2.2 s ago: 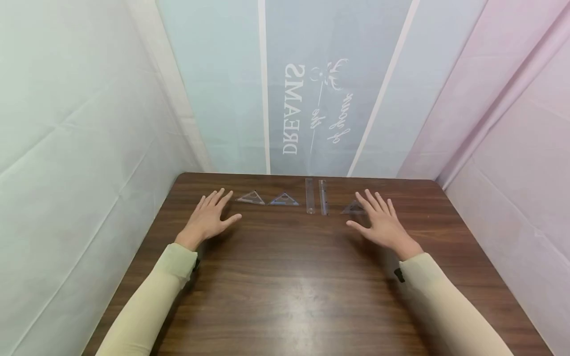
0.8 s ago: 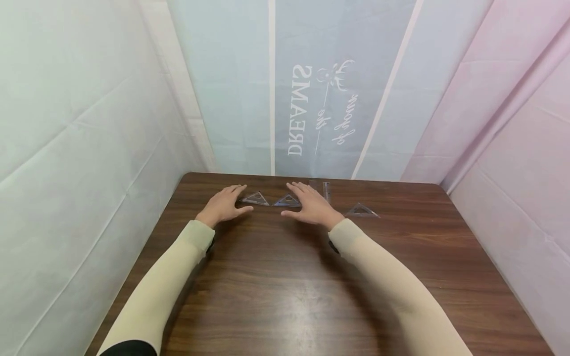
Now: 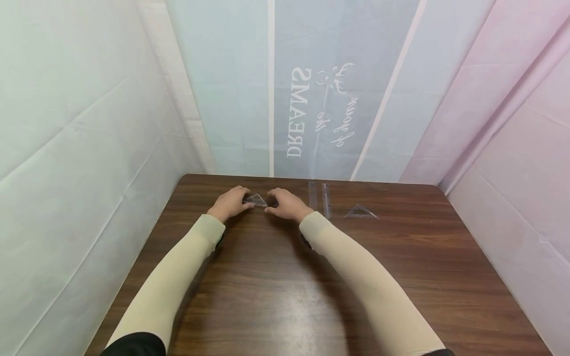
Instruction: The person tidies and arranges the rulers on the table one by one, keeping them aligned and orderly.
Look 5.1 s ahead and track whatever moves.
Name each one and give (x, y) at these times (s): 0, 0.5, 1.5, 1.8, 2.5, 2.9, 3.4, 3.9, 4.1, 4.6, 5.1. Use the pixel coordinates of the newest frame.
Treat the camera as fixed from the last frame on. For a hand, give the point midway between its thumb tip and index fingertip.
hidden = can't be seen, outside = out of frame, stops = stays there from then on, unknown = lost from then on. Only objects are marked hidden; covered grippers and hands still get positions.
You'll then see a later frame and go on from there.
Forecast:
clear pinkish triangle ruler: (257, 201) (258, 201) (257, 202) (257, 201) (257, 202) (255, 201) (256, 206) (257, 217) (257, 222) (254, 233) (247, 243)
left hand: (255, 200) (255, 202) (255, 203) (255, 203) (255, 203) (253, 202) (256, 208) (256, 219) (256, 224) (252, 236) (246, 246)
right hand: (269, 203) (266, 205) (266, 207) (266, 206) (267, 206) (264, 205) (268, 209) (269, 222) (270, 227) (269, 240) (264, 251)

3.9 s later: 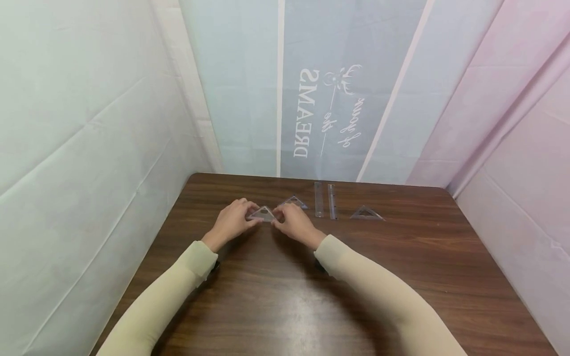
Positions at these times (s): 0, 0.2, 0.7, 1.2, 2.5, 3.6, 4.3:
clear pinkish triangle ruler: (264, 215) (263, 220) (260, 230) (254, 240) (243, 259) stops
left hand: (263, 217) (262, 222) (258, 233) (252, 243) (240, 261) stops
right hand: (275, 220) (276, 225) (275, 238) (270, 248) (260, 268) stops

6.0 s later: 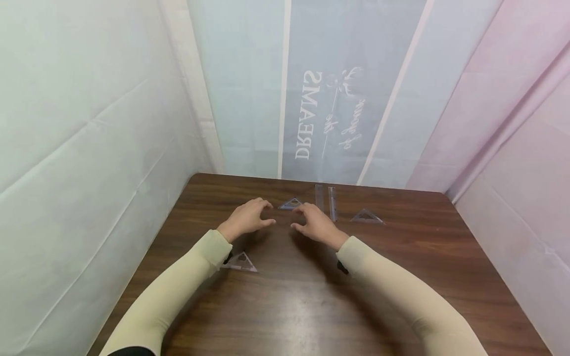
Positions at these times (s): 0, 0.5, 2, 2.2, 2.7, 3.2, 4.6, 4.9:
left hand: (277, 217) (282, 212) (293, 207) stops
right hand: (296, 221) (303, 215) stops

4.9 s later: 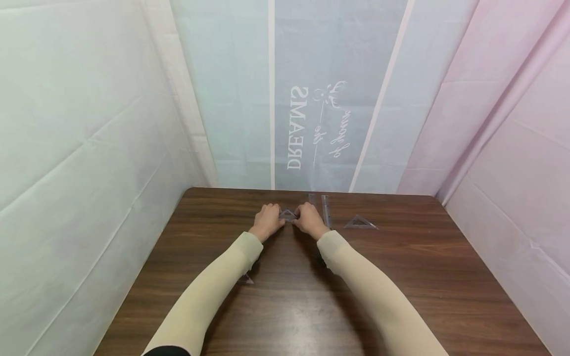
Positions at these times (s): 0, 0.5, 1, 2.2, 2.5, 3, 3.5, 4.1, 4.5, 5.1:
clear blue triangle ruler: (288, 215) (286, 216) (288, 220) (286, 240) (285, 248) (284, 258) (283, 264) (281, 269) stops
left hand: (285, 219) (286, 219) (286, 223) (284, 243) (283, 250) (282, 261) (281, 268) (278, 274) stops
right hand: (298, 221) (298, 220) (299, 225) (298, 245) (297, 253) (296, 263) (295, 271) (292, 277) stops

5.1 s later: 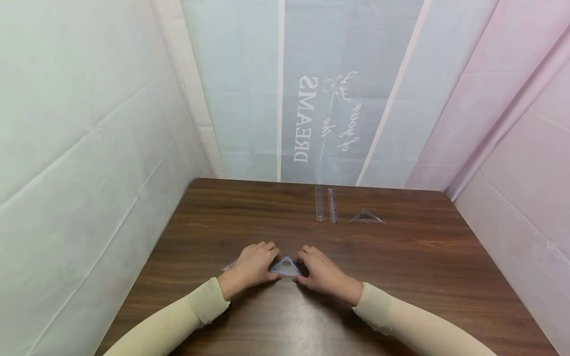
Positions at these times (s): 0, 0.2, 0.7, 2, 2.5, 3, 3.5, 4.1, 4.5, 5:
left hand: (283, 271) (283, 271) (283, 271) (299, 253) (311, 244) (323, 237) (334, 234) (341, 228) (348, 226) (351, 221)
right hand: (297, 274) (297, 274) (298, 273) (309, 265) (323, 257) (337, 248) (351, 241) (366, 232) (371, 229) (375, 225)

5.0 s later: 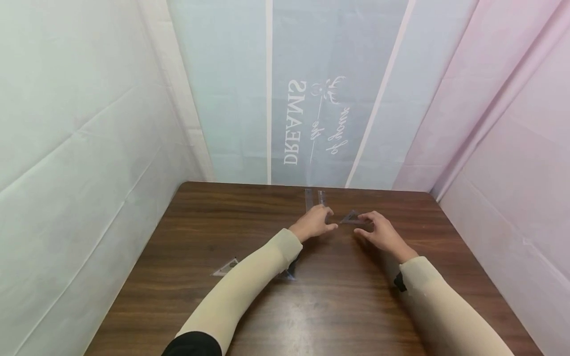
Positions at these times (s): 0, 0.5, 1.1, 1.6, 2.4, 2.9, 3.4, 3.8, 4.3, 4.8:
clear gray triangle ruler: (354, 218) (354, 218) (354, 218) (355, 219) (354, 219) (354, 219) (353, 219) (353, 214) (346, 213) (340, 215)
left hand: (340, 222) (345, 218) (349, 219) (352, 221) (350, 223) (350, 223) (351, 223) (351, 218) (345, 216) (338, 218)

